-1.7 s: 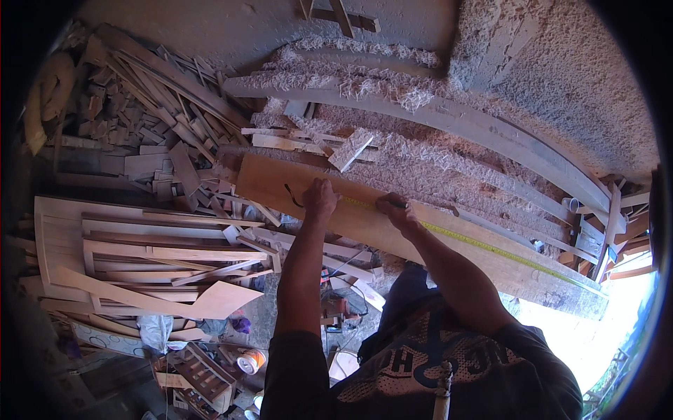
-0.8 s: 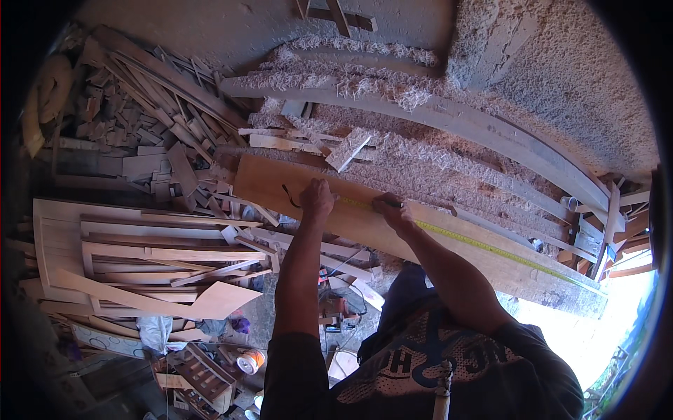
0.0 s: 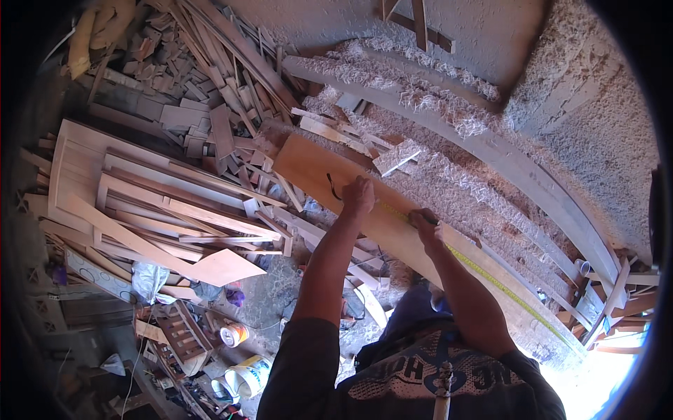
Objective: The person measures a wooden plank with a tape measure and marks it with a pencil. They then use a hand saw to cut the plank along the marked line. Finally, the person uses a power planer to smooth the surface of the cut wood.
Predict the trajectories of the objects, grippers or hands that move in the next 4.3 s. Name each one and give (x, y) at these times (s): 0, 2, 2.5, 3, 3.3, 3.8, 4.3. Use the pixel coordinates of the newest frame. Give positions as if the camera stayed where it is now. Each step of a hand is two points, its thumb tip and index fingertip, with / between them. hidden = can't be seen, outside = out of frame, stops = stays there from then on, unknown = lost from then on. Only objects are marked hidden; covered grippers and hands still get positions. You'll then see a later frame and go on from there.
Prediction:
green tape measure with yellow blade: (360, 191) (468, 286) (467, 275) (422, 206) (438, 217) (412, 233) (422, 281)
green pencil: (430, 218) (479, 265) (472, 271) (420, 200) (437, 212) (413, 224) (421, 273)
left hand: (376, 199)/(366, 188) (457, 262)/(462, 265) (336, 201)/(348, 196) (424, 270)/(407, 244) (423, 268)/(407, 242) (392, 243)/(384, 235) (411, 275)/(422, 274)
right hand: (412, 214)/(410, 213) (470, 270)/(457, 258) (460, 282)/(458, 276) (413, 215)/(418, 210) (431, 226)/(435, 213) (407, 238)/(406, 236) (413, 280)/(409, 279)

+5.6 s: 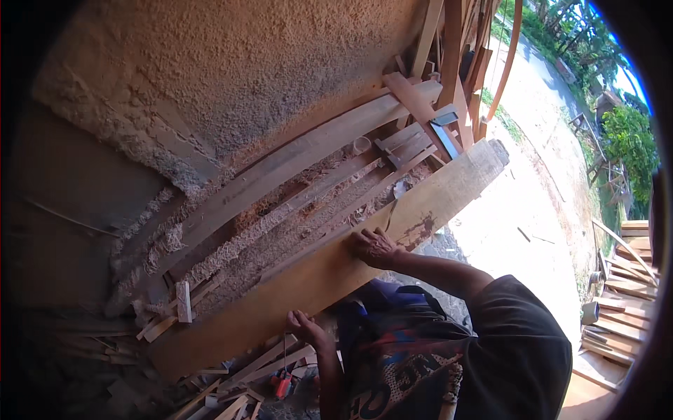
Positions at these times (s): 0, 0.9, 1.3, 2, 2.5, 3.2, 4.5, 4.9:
green pencil: hidden (442, 115) (328, 74) (213, 280) (222, 286) hidden (211, 348) (218, 347)
metal try square: (444, 128) (448, 122) (326, 62) (193, 332) (217, 331) (216, 339) (226, 363) (225, 367)
left hand: (295, 311)/(292, 309) (308, 296)/(309, 286) (317, 303)/(332, 300) (233, 339)/(235, 343) (252, 342)/(254, 350) (236, 339)/(242, 338) (235, 339)/(240, 339) (234, 341)/(236, 340)
right hand: (358, 255)/(349, 245) (422, 116)/(430, 110) (319, 87)/(320, 80) (209, 293)/(210, 284) (224, 290)/(228, 287) (224, 291)/(227, 285) (212, 353)/(214, 349) (218, 351)/(221, 347)

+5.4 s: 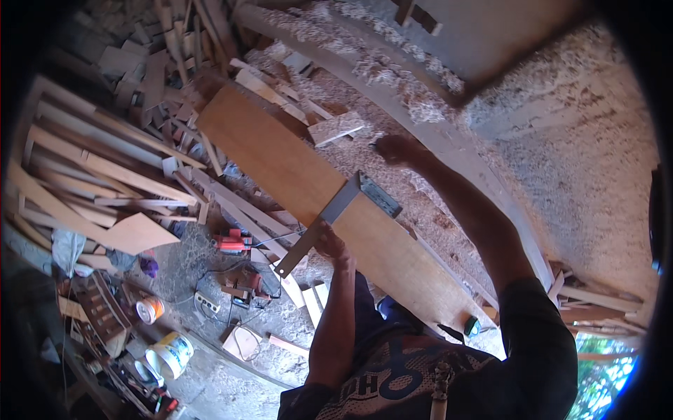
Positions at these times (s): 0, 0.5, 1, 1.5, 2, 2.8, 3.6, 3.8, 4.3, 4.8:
long wooden plank: (352, 220) (352, 220) (352, 220) (352, 220) (352, 220) (352, 220) (407, 272) (402, 303) (382, 320) (526, 252)
green tape measure with yellow blade: (472, 327) (472, 327) (470, 324) (393, 333) (335, 346) (289, 320) stops
green pencil: (374, 146) (419, 197) (504, 328) (465, 320) hidden hidden hidden hidden hidden hidden
metal try square: (336, 207) (383, 194) (498, 294) (423, 305) (343, 314) (302, 288) (306, 296) stops
left hand: (324, 221)/(319, 220) (331, 245)/(324, 245) (458, 329)/(477, 310) (402, 334)/(390, 327) (337, 337)/(335, 344) (315, 333)/(308, 335) (350, 251)/(362, 240) (347, 269)/(361, 255) unknown
right hand: (373, 154)/(378, 152) (414, 204)/(411, 206) (503, 323)/(495, 320) (459, 324)/(452, 321) (364, 317)/(366, 313) (320, 298)/(320, 283) (458, 303)/(467, 300) (452, 341)/(465, 339) (432, 375)/(438, 369) (448, 373)/(458, 357)

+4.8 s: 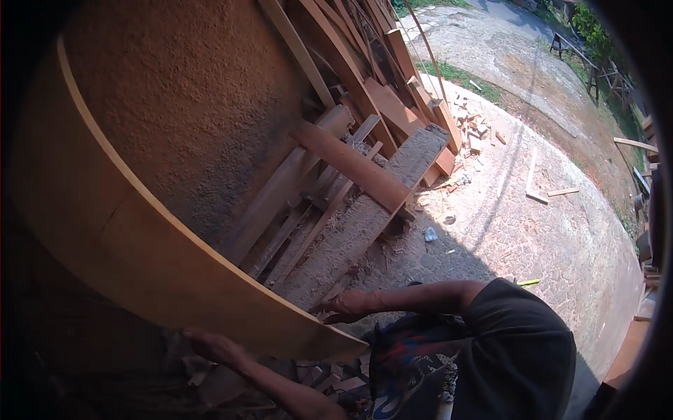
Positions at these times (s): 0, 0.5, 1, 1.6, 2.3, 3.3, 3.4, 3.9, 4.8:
long wooden plank: (195, 289) (331, 245) (326, 265) (295, 296) (284, 334) stops
left hand: (189, 330)/(190, 325) (299, 260)/(297, 278) (313, 250)/(311, 265) (324, 224)/(308, 220) (351, 351)/(324, 387) (460, 341)/(456, 357) (467, 356)/(463, 371) outside unknown
right hand: (328, 322)/(318, 307) (378, 262)/(370, 252) (370, 226)/(362, 207) (374, 209)/(365, 198) (381, 275)/(377, 279) (392, 279)/(390, 282) (393, 290)/(391, 292) (422, 356)/(418, 353) outside

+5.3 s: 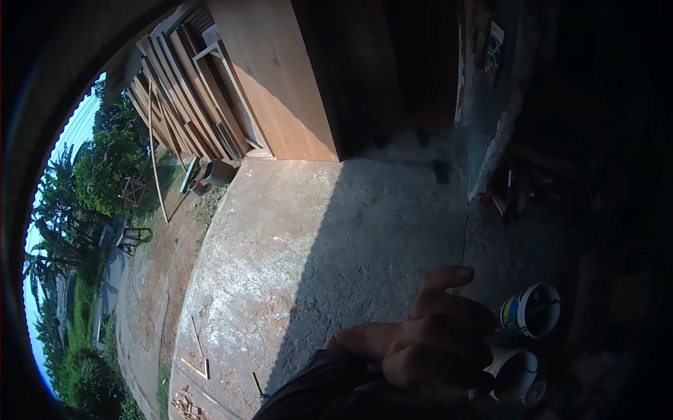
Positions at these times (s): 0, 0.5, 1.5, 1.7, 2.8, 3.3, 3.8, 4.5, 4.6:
hand saw: hidden hidden (565, 134) (565, 134) (602, 149) (588, 234) (501, 395) outside outside
left hand: (456, 370)/(451, 353) (574, 181)/(570, 171) (543, 119)/(540, 114) (508, 170)/(500, 176) (553, 135)/(554, 133) (544, 222)/(555, 237) (498, 367)/(495, 363) outside outside
right hand: (465, 348)/(464, 350) (502, 306)/(499, 308) (564, 187)/(564, 188) (570, 187)/(569, 188) (613, 172)/(607, 172) (610, 249)/(605, 247) outside outside outside

